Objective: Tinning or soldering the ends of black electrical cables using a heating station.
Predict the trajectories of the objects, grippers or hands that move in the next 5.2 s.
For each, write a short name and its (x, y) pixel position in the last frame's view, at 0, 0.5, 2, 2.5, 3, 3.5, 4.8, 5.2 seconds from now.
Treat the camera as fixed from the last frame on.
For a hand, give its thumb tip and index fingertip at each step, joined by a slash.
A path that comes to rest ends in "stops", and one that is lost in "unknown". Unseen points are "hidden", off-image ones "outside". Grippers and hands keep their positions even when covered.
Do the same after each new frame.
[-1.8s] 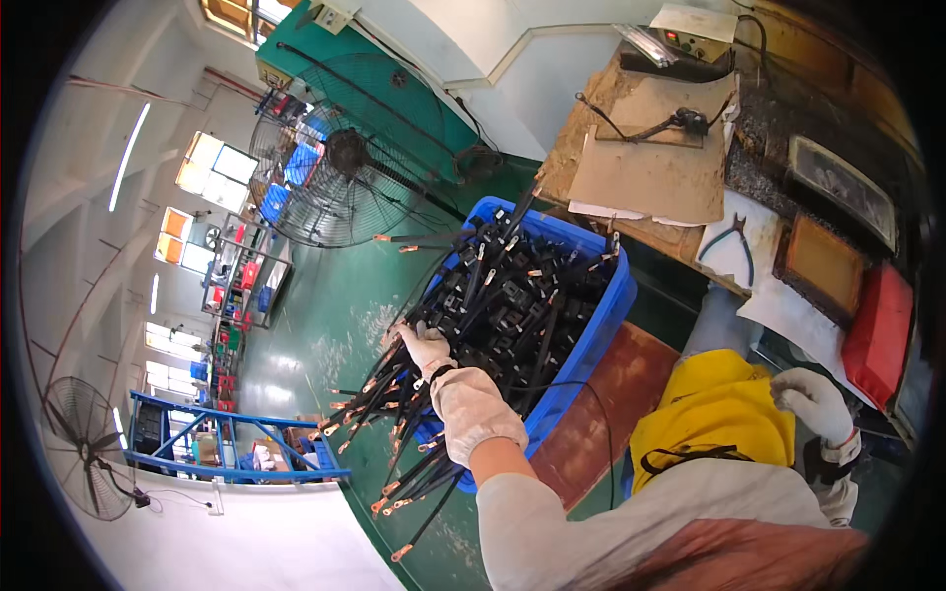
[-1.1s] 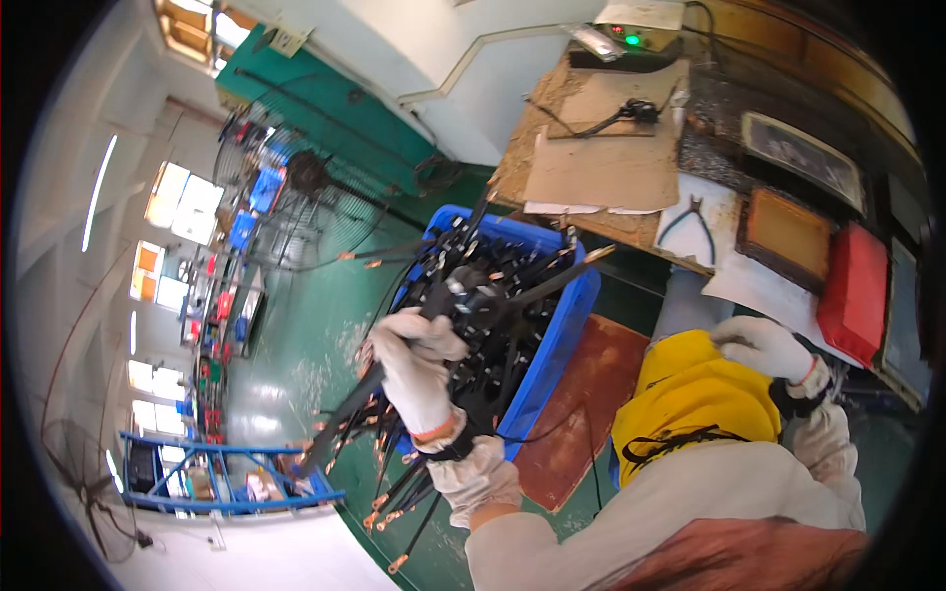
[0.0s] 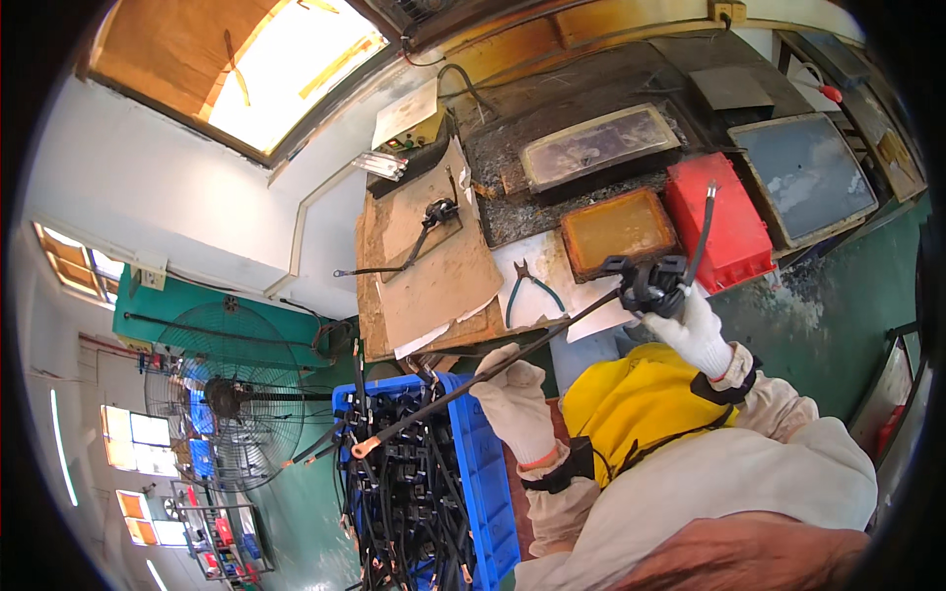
black cable assembly with plastic block: (652, 285) (679, 279) (682, 284) (681, 285) (693, 257) (676, 174) (666, 174) (665, 173)
left hand: (477, 391)/(500, 349) (585, 341)/(598, 375) (623, 325)/(621, 312) (623, 325)/(620, 313) (626, 311)/(617, 288) (622, 212)/(601, 196) (618, 203)/(604, 194) (609, 203)/(599, 196)
right hand: (649, 316)/(661, 265) (694, 297)/(694, 251) (698, 290)/(689, 260) (696, 291)/(691, 260) (705, 264)/(696, 228) (688, 175)/(681, 162) (678, 170)/(677, 170) (676, 170)/(675, 170)

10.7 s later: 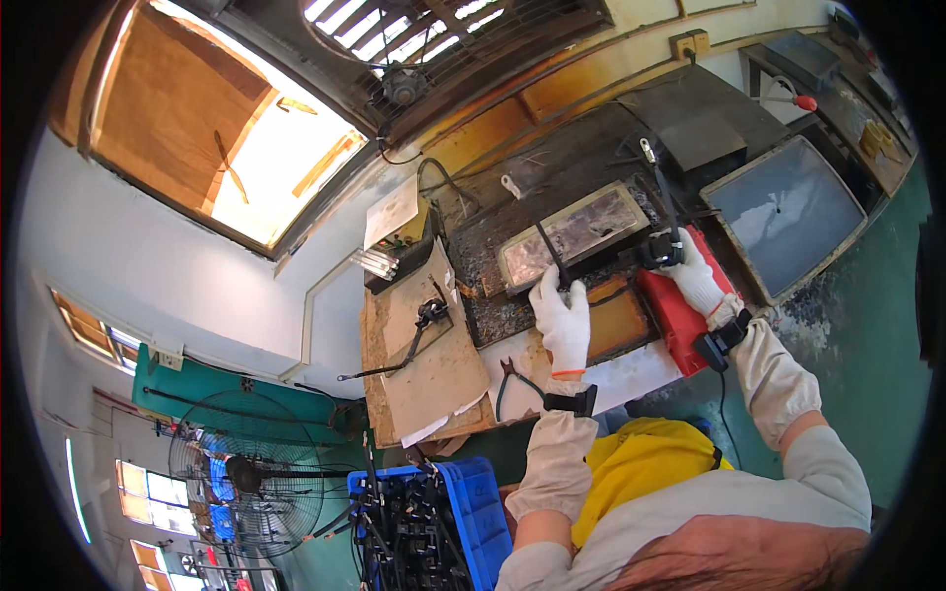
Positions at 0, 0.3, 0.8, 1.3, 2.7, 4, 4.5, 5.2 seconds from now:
black cable assembly with plastic block: (661, 250) (655, 256) (657, 252) (485, 327) (431, 358) (423, 358) stops
left hand: (574, 284)/(552, 266) (621, 255)/(604, 241) (633, 262)/(627, 259) (470, 338)/(465, 340) (422, 368)/(404, 368) (415, 543)/(416, 533) (442, 549)/(440, 540) (428, 581)/(423, 581)
right hand: (658, 265)/(663, 236) (655, 266)/(655, 238) (663, 266)/(661, 232) (662, 253)/(654, 234) (677, 245)/(670, 234) (693, 268)/(682, 258) (697, 258)/(687, 248) (700, 258)/(691, 249)

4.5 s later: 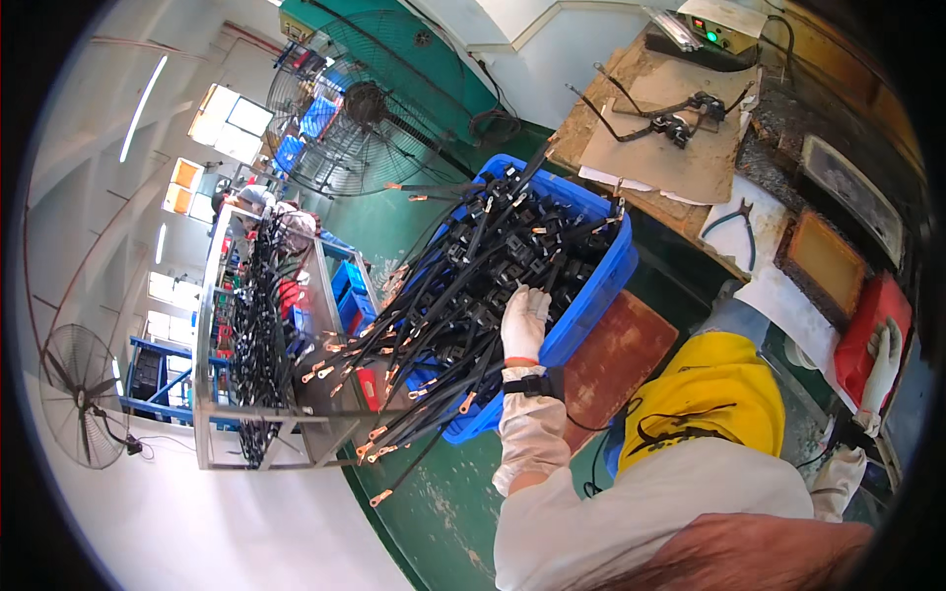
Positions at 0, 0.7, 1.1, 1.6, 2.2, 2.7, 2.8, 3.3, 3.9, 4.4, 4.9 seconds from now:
black cable assembly with plastic block: hidden hidden (446, 306) (456, 256) (724, 289) (738, 300) (755, 301) (806, 331) (844, 321) (847, 345) (837, 364)
left hand: (520, 295)/(524, 286) (463, 313)/(456, 310) (413, 298)/(437, 295) (380, 280)/(391, 255) (633, 266)/(663, 258) (675, 284)/(696, 294) (708, 306)/(725, 312) (762, 296)/(773, 294) (694, 245)/(715, 236) (771, 302)/(766, 337) (770, 268)/(775, 267)
right hand: (885, 332)/(885, 319) (885, 336)/(885, 323) (887, 337)/(888, 323) (864, 326)/(863, 310) (833, 320)/(810, 318) (842, 316)/(821, 304) (810, 322)/(800, 305) (769, 346)/(778, 327) (818, 344)/(837, 312) (852, 365)/(871, 334) (855, 385)/(856, 348)

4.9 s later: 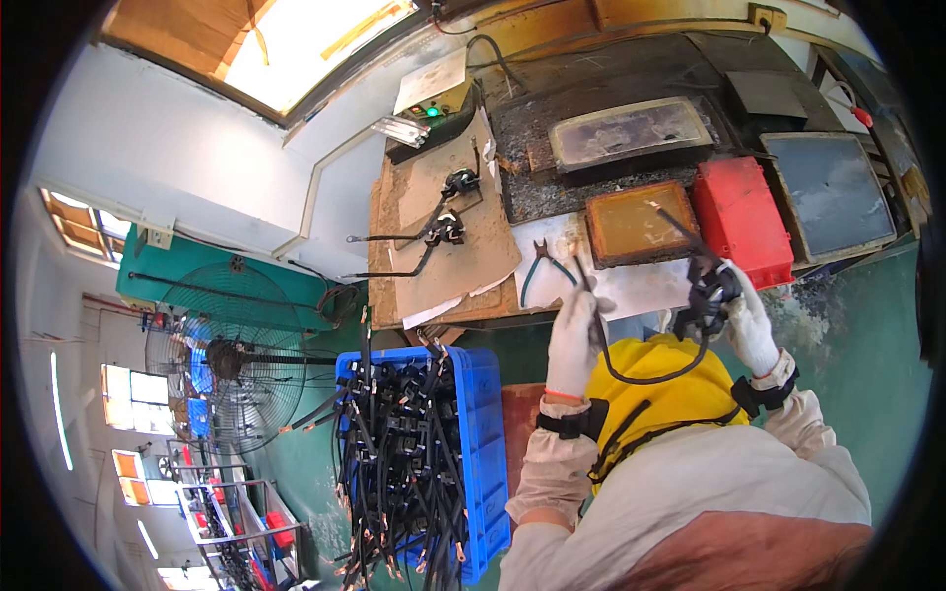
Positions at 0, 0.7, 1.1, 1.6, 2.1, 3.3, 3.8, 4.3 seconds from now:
black cable assembly with plastic block: (711, 297) (723, 298) (735, 268) (705, 290) (701, 282) (716, 216) (713, 157) (713, 158)
left hand: (583, 292)/(592, 280) (542, 285)/(549, 269) (613, 320)/(597, 296) (623, 316)/(621, 296) (623, 308)/(622, 291) (629, 267)/(617, 244) (650, 194)/(627, 176) (651, 191)/(639, 181)
right hand: (740, 299)/(721, 259) (753, 301)/(729, 263) (754, 274)/(752, 240) (725, 288)/(717, 261) (719, 280)/(712, 256) (729, 221)/(721, 194) (724, 159)/(711, 144) (723, 160)/(711, 150)

